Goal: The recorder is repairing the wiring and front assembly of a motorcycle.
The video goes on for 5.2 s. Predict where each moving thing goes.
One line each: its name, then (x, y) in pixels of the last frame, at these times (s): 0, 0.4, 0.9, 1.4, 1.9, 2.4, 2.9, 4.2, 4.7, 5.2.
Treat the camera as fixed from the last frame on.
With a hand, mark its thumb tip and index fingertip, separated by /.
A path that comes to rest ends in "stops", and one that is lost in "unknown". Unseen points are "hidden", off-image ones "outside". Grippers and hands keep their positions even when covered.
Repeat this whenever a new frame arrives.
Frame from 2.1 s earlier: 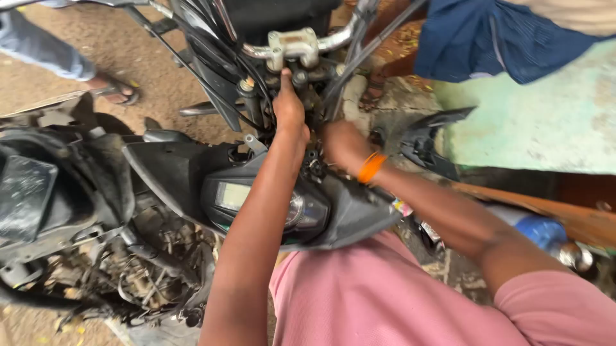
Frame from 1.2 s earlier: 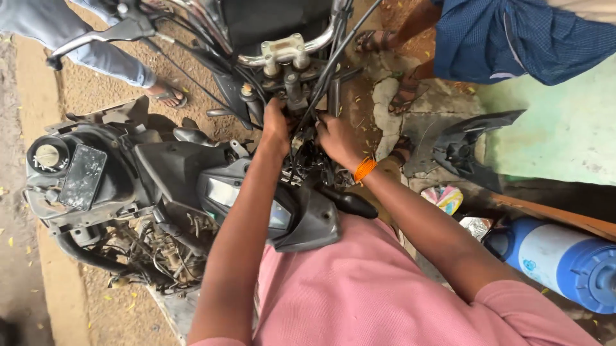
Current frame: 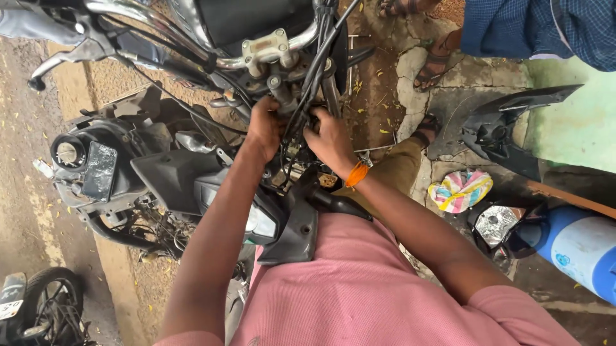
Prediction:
small metal hex key: hidden hidden hidden (294, 125) (310, 115) (322, 115) (335, 115) (334, 113) stops
left hand: (275, 101)/(288, 104) (272, 100)/(288, 105) (272, 97)/(286, 101) (246, 92)/(266, 93) (251, 101)/(262, 101) (265, 97)/(277, 100) (278, 99)/(296, 101) (278, 97)/(292, 97) (275, 98)/(290, 96) (264, 83)/(288, 91)
right hand: (306, 130)/(311, 113) (305, 134)/(312, 113) (302, 127)/(308, 119) (300, 133)/(297, 130) (320, 118)/(317, 114) (325, 113)/(324, 114) (328, 117)/(328, 113) (324, 115)/(324, 110) (330, 112)/(327, 110) (345, 105)/(340, 107)

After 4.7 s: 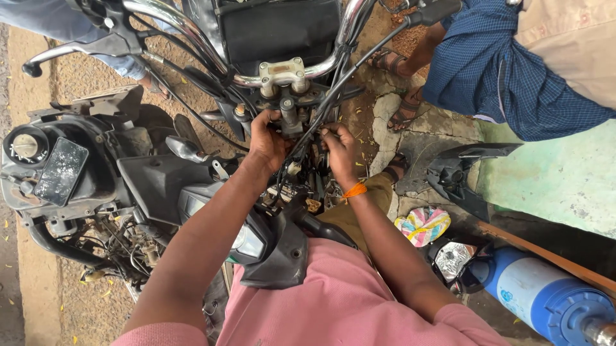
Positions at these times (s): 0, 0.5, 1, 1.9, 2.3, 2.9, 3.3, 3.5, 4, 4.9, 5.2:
small metal hex key: (330, 133) (329, 128) (323, 142) (306, 151) (303, 142) (305, 141) (314, 164) (318, 172) (314, 129) hidden hidden
black handlebar cables: (324, 106) (324, 106) (324, 106) (324, 106) (324, 106) (324, 106) (324, 106) (324, 106) (321, 119) (325, 122) (335, 118)
left hand: (276, 112)/(290, 111) (268, 97)/(287, 107) (278, 103)/(286, 113) (269, 99)/(291, 108) (267, 95)/(290, 107) (263, 96)/(281, 107) (262, 105)/(269, 110) (263, 105)/(272, 114) (300, 142)/(302, 144) (301, 153)/(291, 149) (316, 160)/(309, 136)
right hand: (325, 130)/(323, 129) (341, 125)/(335, 126) (334, 147)/(331, 145) (301, 161)/(308, 147) (305, 157)/(303, 143) (307, 155)/(305, 143) (311, 183)/(312, 180) (316, 174)/(318, 170) (323, 132)/(317, 129) (314, 134)/(319, 135) (325, 137)/(331, 140)

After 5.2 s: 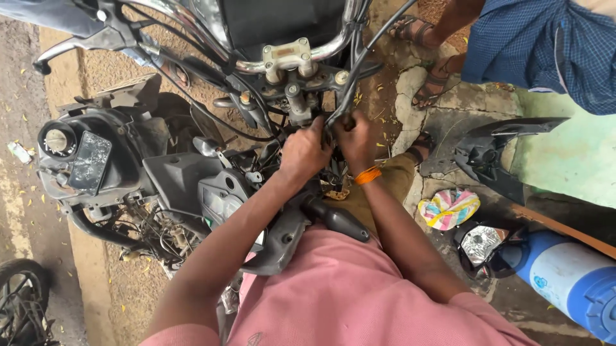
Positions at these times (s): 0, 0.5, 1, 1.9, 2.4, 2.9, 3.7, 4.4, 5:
small metal hex key: hidden hidden hidden hidden hidden (343, 154) (343, 114) (355, 121) (346, 108)
black handlebar cables: (345, 102) (340, 89) (339, 92) (334, 89) (331, 87) (323, 101) (332, 96) (330, 98) (328, 93)
left hand: (327, 143)/(320, 117) (332, 142)/(321, 101) (313, 123)/(312, 115) (306, 117)/(298, 119) (306, 115)/(297, 122) (313, 132)/(301, 135) (329, 146)/(312, 121) (330, 132)/(314, 113) (320, 136)/(310, 116)
right hand: (337, 118)/(344, 122) (332, 138)/(329, 127) (316, 117)/(310, 114) (314, 122)/(308, 116) (314, 131)/(308, 123) (348, 154)/(346, 147) (336, 124)/(331, 127) (346, 120)/(340, 123) (342, 109)/(342, 106)

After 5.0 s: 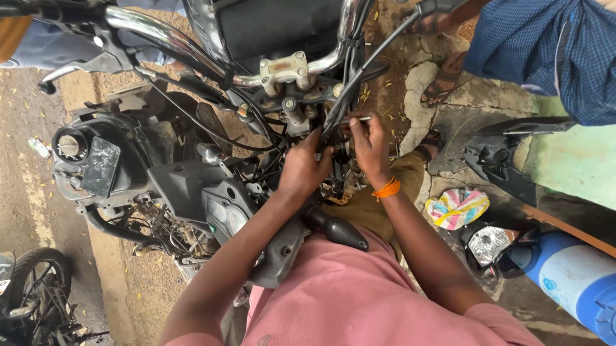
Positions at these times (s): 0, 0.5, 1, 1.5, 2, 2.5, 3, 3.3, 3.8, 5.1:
small metal hex key: (355, 120) (349, 117) (352, 111) (344, 110) (342, 106) (324, 128) (328, 135) hidden hidden hidden
black handlebar cables: (337, 111) (342, 103) (342, 103) (342, 103) (342, 103) (342, 103) (320, 82) (315, 96) (317, 115) (312, 128)
left hand: (328, 148)/(318, 127) (274, 113)/(288, 115) (265, 89)/(278, 87) (265, 78)/(281, 72) (262, 79)/(282, 72) (260, 74)/(281, 67) (314, 124)/(311, 119) (308, 133)/(299, 131) (303, 147)/(297, 145) (312, 153)/(301, 147)
right hand: (350, 121)/(351, 118) (349, 119)/(349, 111) (352, 112)/(351, 106) (347, 112)/(347, 106) (349, 109)/(349, 103) (326, 150)/(324, 138) (317, 134)/(314, 123) (318, 135)/(313, 130) (325, 144)/(323, 140) (316, 144)/(318, 134)

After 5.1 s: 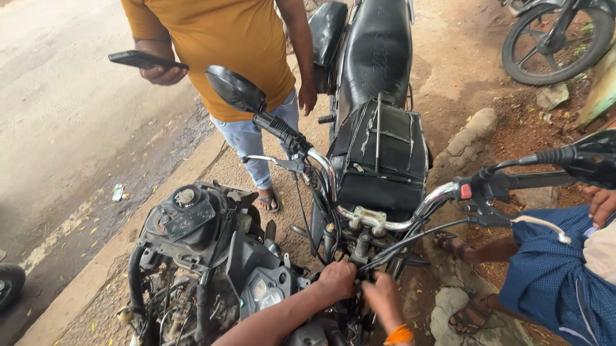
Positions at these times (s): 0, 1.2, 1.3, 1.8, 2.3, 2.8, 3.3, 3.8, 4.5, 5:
small metal hex key: hidden (390, 282) (397, 284) (405, 284) (411, 280) (417, 285) (419, 284) (414, 282) (393, 281) (387, 283)
black handlebar cables: (382, 258) (390, 261) (394, 262) (390, 254) (397, 238) (415, 250) (408, 242) (406, 245) (394, 243) (400, 264)
left hand: (355, 284)/(349, 274) (357, 283)/(345, 279) (357, 284)/(351, 277) (356, 269)/(358, 254) (368, 281)/(390, 264) (418, 264)/(409, 219) (402, 252)/(426, 229) (404, 255)/(425, 232) (399, 262)/(416, 232) (368, 250)/(372, 236)
right hand: (365, 279)/(369, 274) (402, 289)/(395, 294) (410, 291)/(404, 288) (419, 293)/(413, 289) (421, 286)/(413, 282) (428, 292)/(419, 287) (428, 291)/(420, 287) (424, 285)/(412, 281) (385, 294)/(393, 284) (381, 301)/(386, 288)

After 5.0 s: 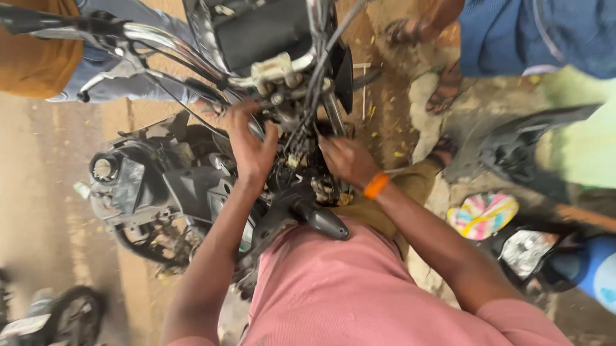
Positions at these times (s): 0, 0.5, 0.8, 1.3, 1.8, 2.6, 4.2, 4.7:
black handlebar cables: (311, 96) (311, 96) (311, 96) (311, 96) (298, 116) (271, 117) outside outside
left hand: (267, 124)/(257, 107) (290, 130)/(282, 126) (288, 124)/(287, 118) (303, 133)/(305, 141) (290, 132)/(298, 144) (283, 127)/(292, 144) (277, 144)/(265, 137) unknown
right hand: (324, 150)/(319, 137) (322, 126)/(325, 130) (322, 125)/(321, 121) (322, 138)/(320, 134) (310, 137)/(308, 130) (300, 137)/(295, 129) (341, 129)/(343, 124) unknown

